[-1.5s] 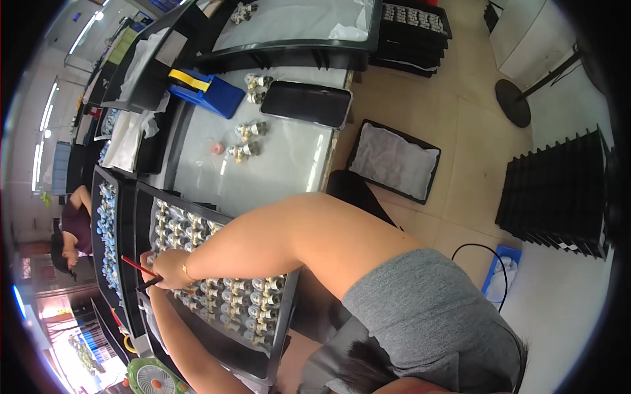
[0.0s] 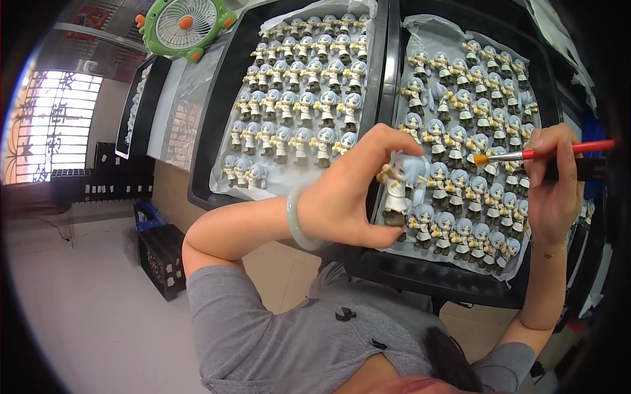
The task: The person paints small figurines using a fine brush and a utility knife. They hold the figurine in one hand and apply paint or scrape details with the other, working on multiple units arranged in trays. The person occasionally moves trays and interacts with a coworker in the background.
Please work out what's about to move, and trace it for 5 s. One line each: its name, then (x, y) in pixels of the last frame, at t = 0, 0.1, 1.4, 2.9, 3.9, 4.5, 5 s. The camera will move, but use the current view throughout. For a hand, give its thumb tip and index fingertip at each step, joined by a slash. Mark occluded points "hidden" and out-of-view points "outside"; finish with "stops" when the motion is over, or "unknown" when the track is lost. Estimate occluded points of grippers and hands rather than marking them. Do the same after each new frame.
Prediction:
red-handled paintbrush: (542, 153) (536, 157) (527, 157) (547, 193) (531, 283) (583, 282) (552, 232)
black utility knife: (578, 169) (576, 176) (554, 169) (557, 195) (514, 307) hidden hidden
blue-haired figurine: (402, 189) (402, 199) (402, 203) (490, 175) (501, 274) (594, 261) (558, 217)
left hand: (394, 226)/(419, 149) (392, 225)/(420, 160) (380, 207)/(412, 159) (483, 212)/(483, 149) (487, 278)/(505, 258) (499, 242)/(525, 180) (458, 50)/(455, 48)
right hand: (568, 141)/(537, 148) (569, 147)/(535, 152) (508, 151)/(490, 155) (491, 208)/(517, 163) (489, 291)/(528, 269) (575, 262)/(585, 270) (546, 231)/(560, 225)

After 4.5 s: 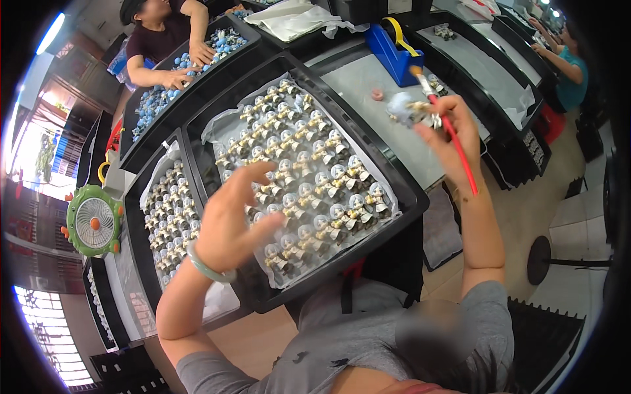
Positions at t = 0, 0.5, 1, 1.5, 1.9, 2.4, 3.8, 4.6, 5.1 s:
red-handled paintbrush: (447, 126) (412, 141) (453, 129) (238, 103) (257, 144) (258, 152) (268, 138) (264, 154) (277, 80)
black utility knife: hidden hidden hidden (227, 141) (273, 135) (273, 137) (294, 150) (291, 156) (305, 81)
blue-haired figurine: (412, 110) (395, 129) stops
blue-haired figurine: (248, 114) (248, 114) (233, 149) (212, 212) (211, 235) (235, 244) (146, 257) (209, 297) (199, 298)
left hand: (282, 218)/(267, 172) (236, 127)/(237, 125) (238, 113)/(236, 105) (208, 222)/(206, 183) (234, 261)/(195, 206) (247, 259)/(225, 217) (154, 275)/(149, 241) (209, 309)/(202, 287) (196, 299)/(192, 271)
right hand: (417, 134)/(434, 121) (410, 146)/(409, 129) (433, 121)/(441, 109) (213, 119)/(208, 142) (257, 124)/(249, 149) (258, 126)/(252, 152) (280, 118)/(269, 136) (272, 129)/(263, 141) (284, 66)/(262, 79)

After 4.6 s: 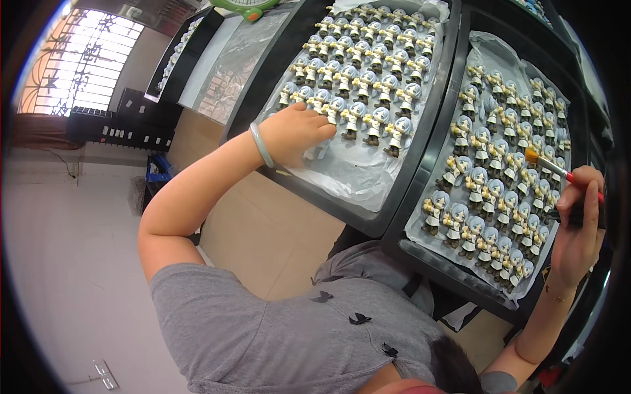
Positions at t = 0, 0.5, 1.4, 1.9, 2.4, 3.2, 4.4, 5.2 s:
red-handled paintbrush: (566, 174) hidden (582, 109) (602, 157) (591, 170) (576, 164) (562, 185) (558, 179)
black utility knife: (576, 216) hidden (572, 110) (596, 156) (606, 203) (598, 205) (586, 218) (578, 208)
blue-haired figurine: (317, 150) (304, 144) hidden hidden (310, 148) stops
blue-haired figurine: (538, 90) (538, 90) (519, 108) (492, 132) (486, 161) (482, 171) (467, 191) (334, 158)
left hand: (303, 160)/(325, 136) (310, 144)/(341, 116) (512, 45)/(510, 30) (459, 107)/(465, 82) (451, 210)/(497, 111) (448, 217)/(489, 129) (442, 209)/(477, 156) (325, 170)/(350, 141)

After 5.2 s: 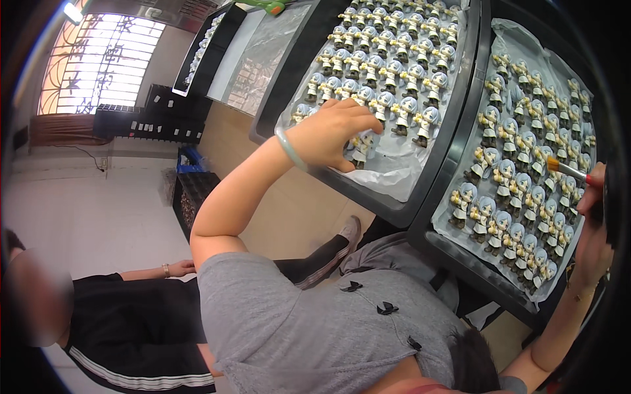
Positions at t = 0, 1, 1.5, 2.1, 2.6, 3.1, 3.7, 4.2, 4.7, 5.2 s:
red-handled paintbrush: (582, 176) (572, 145) (577, 144) hidden (606, 157) hidden (602, 170) (593, 164) (582, 162) (571, 203)
black utility knife: (599, 209) (594, 168) (602, 158) hidden (603, 166) hidden hidden (609, 201) (604, 205) (591, 233)
blue-haired figurine: (362, 148) (347, 135) (348, 131) (361, 145) stops
blue-haired figurine: (574, 91) (574, 91) (574, 91) (574, 91) (569, 79) (559, 59) (490, 133) (486, 150) (481, 166) (480, 170)
left hand: (354, 160)/(378, 131) (349, 141)/(341, 124) (349, 137)/(341, 125) (417, 88)/(417, 73) (571, 86)/(571, 80) (557, 44)/(562, 41) (466, 181)/(498, 84) (461, 183)/(503, 116) (464, 191)/(498, 136) (465, 200)/(492, 142)

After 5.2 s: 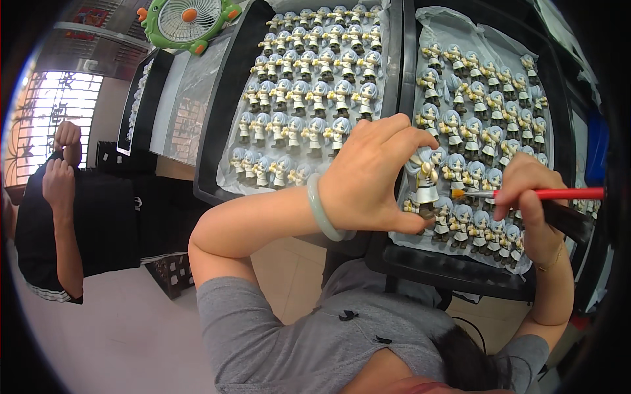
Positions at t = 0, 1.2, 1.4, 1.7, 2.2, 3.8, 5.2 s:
red-handled paintbrush: (532, 194) hidden hidden (598, 158) (596, 155) (559, 123) (526, 153)
black utility knife: (562, 219) (605, 173) hidden (596, 154) (594, 163) (580, 179) (551, 174)
blue-haired figurine: (426, 180) (322, 186) stops
blue-haired figurine: (528, 66) (528, 66) (528, 66) (525, 58) (520, 46) (427, 164) (337, 104)
left hand: (417, 211)/(435, 148) (311, 172)/(332, 137) (457, 88)/(453, 78) (531, 68)/(527, 62) (516, 49)/(513, 29) (407, 205)/(440, 124) (348, 140)/(349, 82)

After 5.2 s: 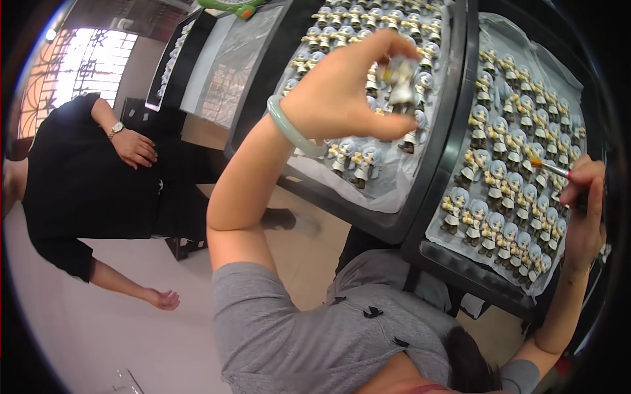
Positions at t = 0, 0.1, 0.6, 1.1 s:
red-handled paintbrush: (566, 174) (565, 174) (572, 176) (602, 173)
black utility knife: (584, 201) (585, 202) (590, 205) (609, 198)
blue-haired figurine: (400, 85) (377, 117) (394, 179) (378, 183)
left hand: (405, 124)/(413, 66) (377, 143)/(400, 94) (384, 179)/(414, 164) (358, 228)/(358, 195)
right hand: (597, 182)/(576, 175) (598, 185)/(577, 177) (600, 184)/(580, 176) (603, 164)/(585, 159)

